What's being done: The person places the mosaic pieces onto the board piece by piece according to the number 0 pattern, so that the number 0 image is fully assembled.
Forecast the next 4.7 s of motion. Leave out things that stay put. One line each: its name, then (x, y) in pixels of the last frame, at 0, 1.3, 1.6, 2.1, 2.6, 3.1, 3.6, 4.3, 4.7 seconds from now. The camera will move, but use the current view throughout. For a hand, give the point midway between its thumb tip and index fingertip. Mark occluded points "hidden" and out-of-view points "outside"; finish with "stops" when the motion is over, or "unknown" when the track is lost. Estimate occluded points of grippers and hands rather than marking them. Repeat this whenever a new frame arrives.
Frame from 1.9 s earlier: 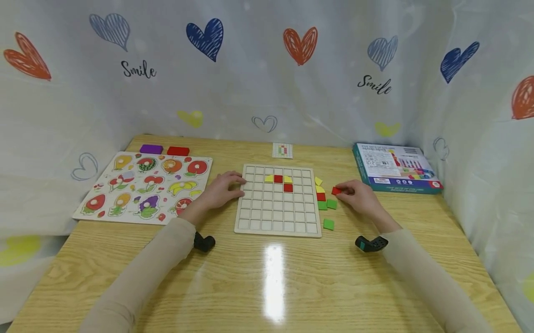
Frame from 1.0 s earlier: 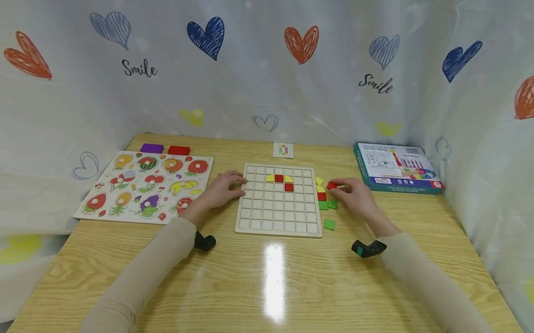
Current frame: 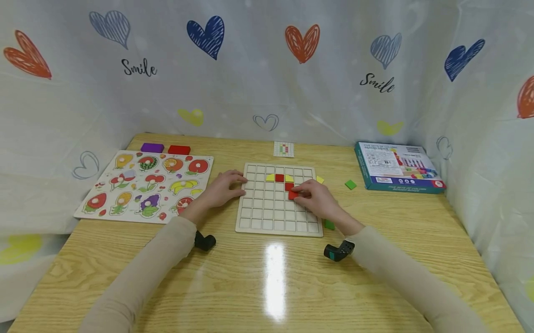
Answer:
red square tile: (322, 196) (322, 196) (322, 196) (322, 196) (322, 196) (322, 196) (324, 196) (338, 198) (341, 199)
right hand: (291, 195) (294, 191) (320, 185) (329, 196) (328, 197) (325, 193) (326, 194) (339, 198) (337, 200)

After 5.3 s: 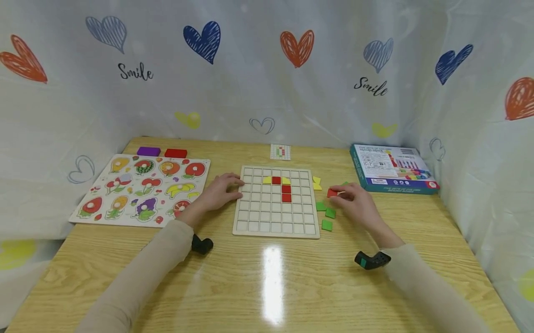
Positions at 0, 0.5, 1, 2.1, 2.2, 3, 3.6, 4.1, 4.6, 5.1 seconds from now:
red square tile: (332, 193) (306, 200) (290, 207) stops
yellow quarter-circle tile: (317, 187) (317, 187) (317, 187) (317, 187) (317, 187) (317, 187) (317, 187) (316, 187) (319, 190) (333, 193)
right hand: (329, 194) (305, 202) (289, 207) (286, 207) (286, 207) (320, 186) (320, 188) (316, 187) (318, 190) (331, 194)

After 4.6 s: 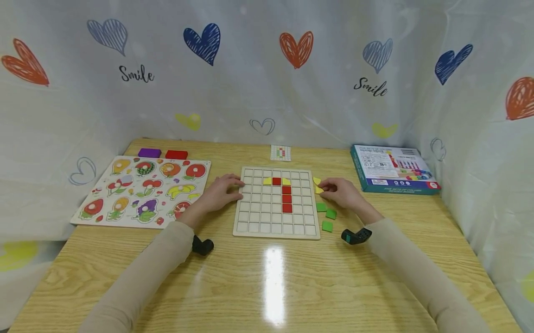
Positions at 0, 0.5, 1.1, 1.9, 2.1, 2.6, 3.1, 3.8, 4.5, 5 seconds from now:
yellow quarter-circle tile: (320, 191) (334, 194) (336, 194) (337, 202) (339, 202) (336, 202) (301, 218) (289, 219) stops
right hand: (319, 191) (332, 194) (334, 194) (335, 202) (334, 202) (330, 203) (297, 219) (285, 221) stops

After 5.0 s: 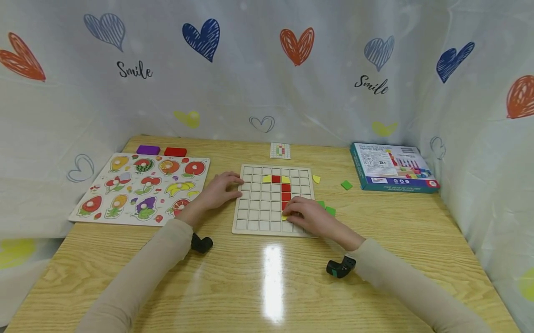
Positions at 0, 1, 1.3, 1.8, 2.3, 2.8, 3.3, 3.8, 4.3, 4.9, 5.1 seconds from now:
yellow quarter-circle tile: (316, 179) (316, 179) (316, 179) (316, 179) (316, 179) (320, 181) (332, 190) (334, 193) (335, 192) (324, 190) (314, 195)
right hand: (283, 218) (323, 183) (325, 184) (322, 177) (316, 178) (319, 181) (332, 190) (333, 193) (333, 193) (322, 192) (312, 196)

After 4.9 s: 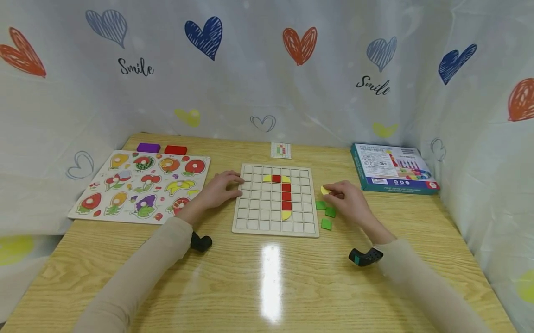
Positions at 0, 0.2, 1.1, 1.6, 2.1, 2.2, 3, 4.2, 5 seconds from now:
yellow quarter-circle tile: (325, 191) (315, 195) (278, 214) (277, 213) (278, 212) (278, 212) (319, 188) (323, 193) (323, 193)
right hand: (323, 192) (312, 196) (276, 216) (274, 216) (276, 214) (276, 213) (317, 188) (330, 211) (328, 210)

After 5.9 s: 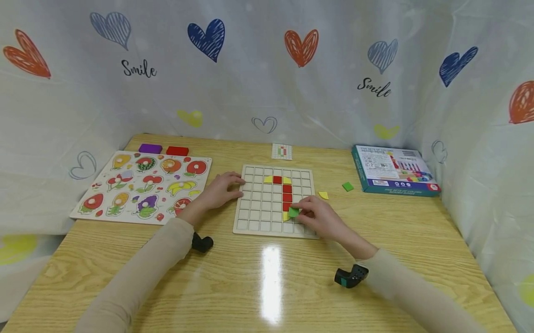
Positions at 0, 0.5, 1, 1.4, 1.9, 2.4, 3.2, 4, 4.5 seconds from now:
green square tile: (293, 212) (281, 211) (277, 216) stops
yellow quarter-circle tile: (324, 195) (324, 195) (324, 195) (324, 195) (324, 195) (324, 195) (324, 196) (334, 200) (333, 195)
right hand: (292, 212) (279, 211) (275, 216) (275, 216) (293, 202) (334, 193) (323, 196) (332, 201) (331, 196)

